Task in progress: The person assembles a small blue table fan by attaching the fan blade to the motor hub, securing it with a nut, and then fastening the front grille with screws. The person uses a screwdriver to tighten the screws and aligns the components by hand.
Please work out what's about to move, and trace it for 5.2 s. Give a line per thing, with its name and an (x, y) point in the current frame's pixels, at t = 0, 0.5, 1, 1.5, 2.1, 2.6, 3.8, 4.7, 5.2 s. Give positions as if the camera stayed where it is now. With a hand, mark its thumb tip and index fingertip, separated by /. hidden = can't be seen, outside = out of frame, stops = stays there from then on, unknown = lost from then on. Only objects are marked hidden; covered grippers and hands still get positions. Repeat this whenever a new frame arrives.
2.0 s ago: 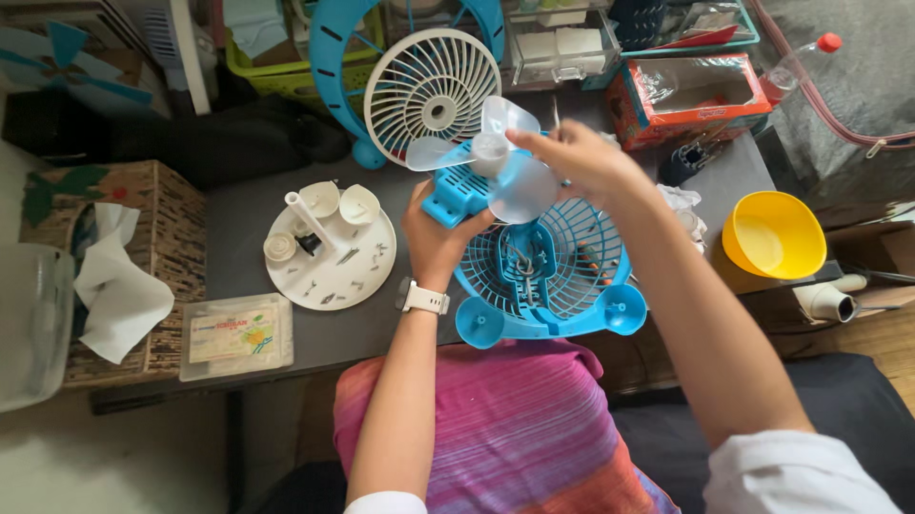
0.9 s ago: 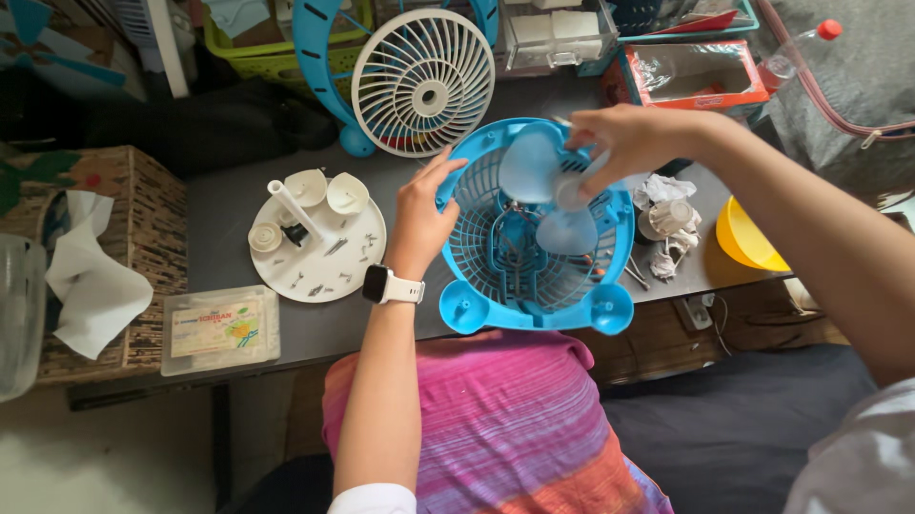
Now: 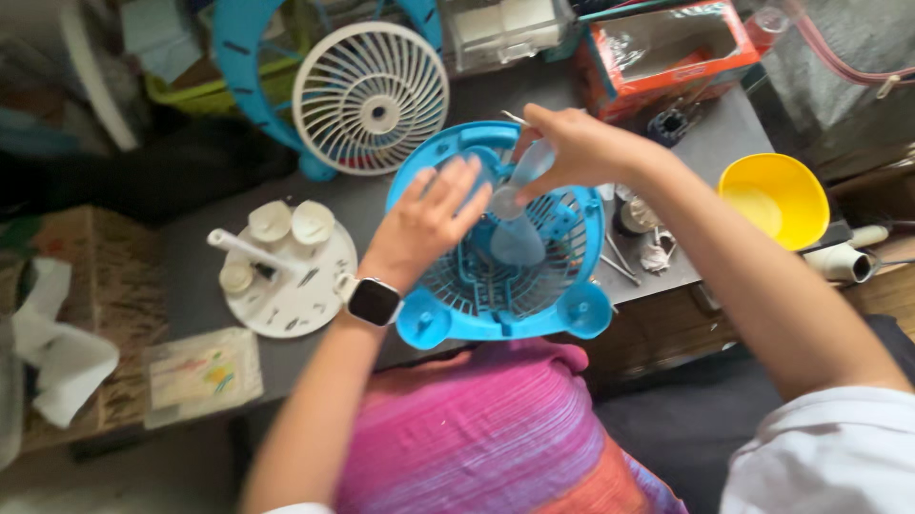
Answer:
blue fan motor with translucent blades: (508, 203) (509, 190) (509, 192) (501, 192) (497, 197) (494, 189) (489, 188) (498, 187) (500, 187)
white cotton swab: (516, 119) hidden hidden hidden hidden (469, 282) hidden hidden hidden
left hand: (455, 215)/(482, 184) (449, 250)/(500, 183) (445, 260)/(498, 187) (454, 226)/(497, 183) (438, 267)/(492, 191) (432, 241)/(482, 186) (426, 249)/(479, 187) (432, 243)/(487, 184) (438, 246)/(490, 181)
right hand: (525, 202)/(532, 144) (561, 225)/(552, 221) (495, 274)/(483, 261) (490, 273)/(476, 266) (468, 275)/(454, 266) (474, 278)/(474, 278) (484, 271)/(476, 265) (479, 261)/(476, 259) (481, 278)/(480, 275)

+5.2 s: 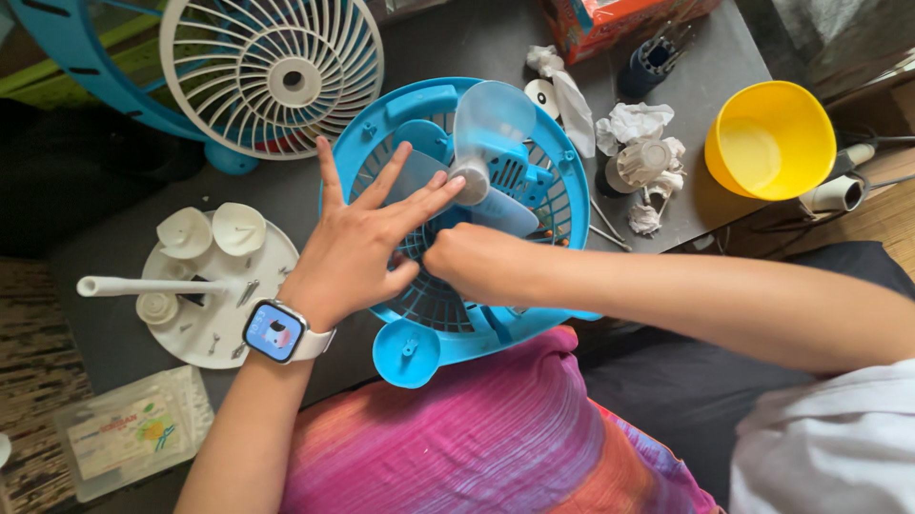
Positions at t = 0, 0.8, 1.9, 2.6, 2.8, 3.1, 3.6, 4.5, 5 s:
left hand: (409, 258)/(463, 177) (394, 257)/(451, 184) (393, 261)/(451, 187) (390, 266)/(447, 191) (389, 264)/(447, 190) (390, 263)/(448, 188) (401, 265)/(455, 181) (413, 259)/(466, 181) (415, 263)/(467, 182)
right hand: (465, 279)/(464, 276) (479, 268)/(468, 262) (501, 264)/(506, 262) (510, 273)/(503, 270) (503, 285)/(501, 282) (498, 273)/(498, 272) (482, 285)/(486, 280) (478, 297)/(478, 293) (456, 303)/(459, 298)

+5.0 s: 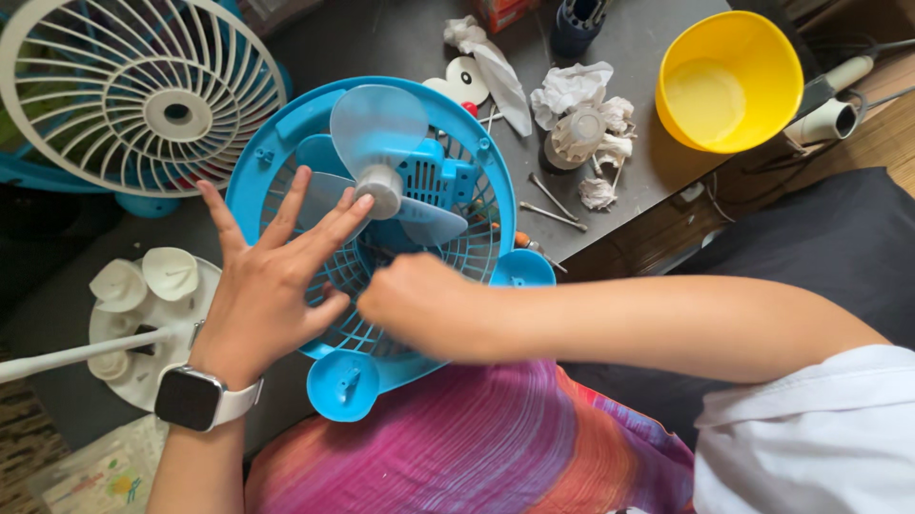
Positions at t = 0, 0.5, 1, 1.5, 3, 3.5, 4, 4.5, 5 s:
blue fan motor with translucent blades: (387, 187) (384, 197) (332, 186) stops
blue fan rear grille housing: (373, 231) (373, 231) (373, 231) (373, 231) (373, 231) (373, 231) (339, 223) (349, 227) (344, 228)
white cotton swab: hidden (410, 297) (494, 304) (525, 304) (696, 59) (281, 257) (336, 265) hidden hidden
left hand: (342, 288)/(373, 195) (344, 289)/(366, 210) (336, 288)/(346, 265) (310, 296)/(301, 268) (334, 286)/(345, 244) (290, 296)/(309, 269) (325, 292)/(332, 274) (374, 305)/(370, 320) (401, 310)/(394, 312)
right hand: (400, 320)/(402, 315) (418, 286)/(421, 290) (521, 299)/(504, 333) (541, 325)/(521, 320) (712, 51)/(723, 17) (288, 277)/(272, 170) (449, 200)/(429, 125) (461, 219)/(448, 130) (461, 219)/(456, 109)

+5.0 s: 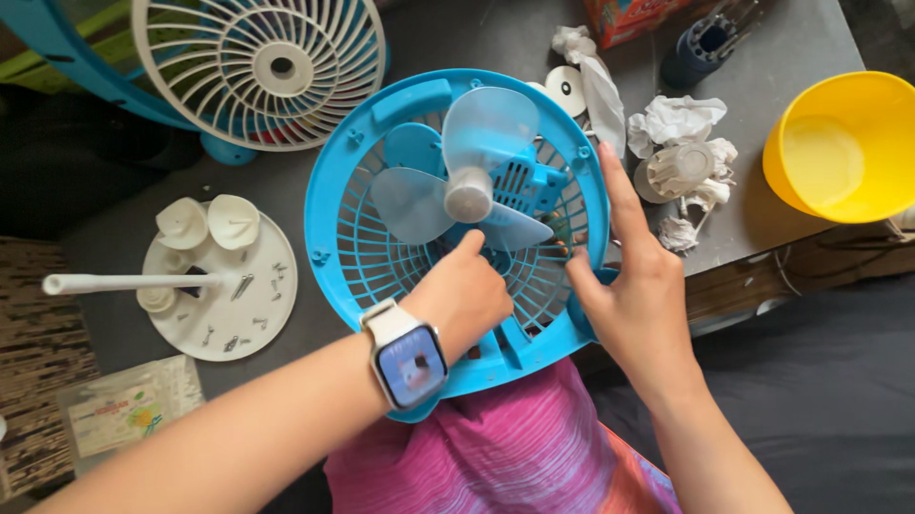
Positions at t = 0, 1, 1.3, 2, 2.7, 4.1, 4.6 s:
left hand: (477, 319)/(469, 319) (489, 312)/(474, 314) (472, 313)/(460, 318) (457, 327)/(449, 327) (474, 307)/(463, 309) (463, 289)/(451, 292) (476, 274)/(464, 276)
right hand: (578, 250)/(613, 141) (573, 250)/(623, 129) (571, 252)/(624, 130) (564, 253)/(621, 134) (560, 255)/(619, 133) (566, 246)/(636, 124) (568, 248)/(626, 124)

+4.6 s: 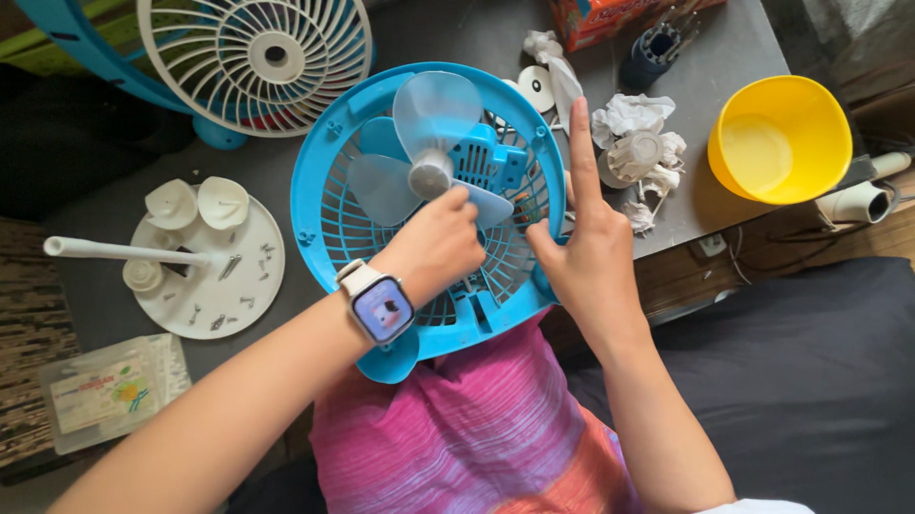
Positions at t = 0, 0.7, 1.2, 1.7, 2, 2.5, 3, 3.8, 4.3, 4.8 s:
white cotton swab: hidden hidden hidden (458, 268) (462, 276) hidden hidden (461, 282) (464, 285) hidden
left hand: (460, 255)/(448, 258) (460, 256)/(449, 255) (461, 259)/(449, 260) (414, 263)/(408, 264) (434, 280)/(417, 280) (445, 271)/(434, 270) (444, 268)/(430, 269) (437, 254)/(423, 260) (446, 260)/(431, 261) (457, 248)/(446, 252)
right hand: (544, 223)/(593, 103) (544, 222)/(600, 103) (545, 225)/(605, 105) (542, 221)/(605, 99) (539, 223)/(604, 102) (536, 230)/(595, 113) (534, 231)/(592, 110) (536, 230)/(594, 110) (536, 231)/(592, 111) (527, 230)/(587, 109)

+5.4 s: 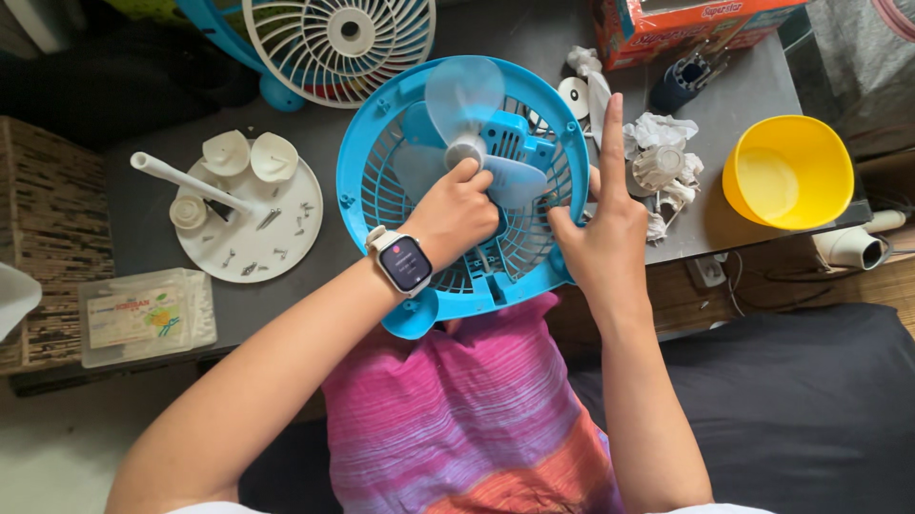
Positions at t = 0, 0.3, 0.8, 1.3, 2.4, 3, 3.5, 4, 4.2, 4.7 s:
white cotton swab: hidden hidden hidden hidden (484, 196) (463, 191) (611, 143) hidden hidden hidden
left hand: (477, 223)/(466, 225) (480, 223)/(466, 227) (482, 224)/(470, 227) (505, 230)/(493, 234) (473, 209)/(466, 211) (443, 196)/(450, 188) (412, 214)/(316, 166) (393, 222)/(388, 203) (390, 218)/(385, 195) (395, 217)/(391, 208)
right hand: (557, 209)/(627, 98) (560, 208)/(629, 95) (558, 205)/(626, 96) (558, 205)/(627, 96) (569, 203)/(638, 91) (461, 218)/(452, 194) (615, 163)/(609, 152) (530, 232)/(517, 221) (524, 248)/(508, 238) (529, 241)/(521, 233)

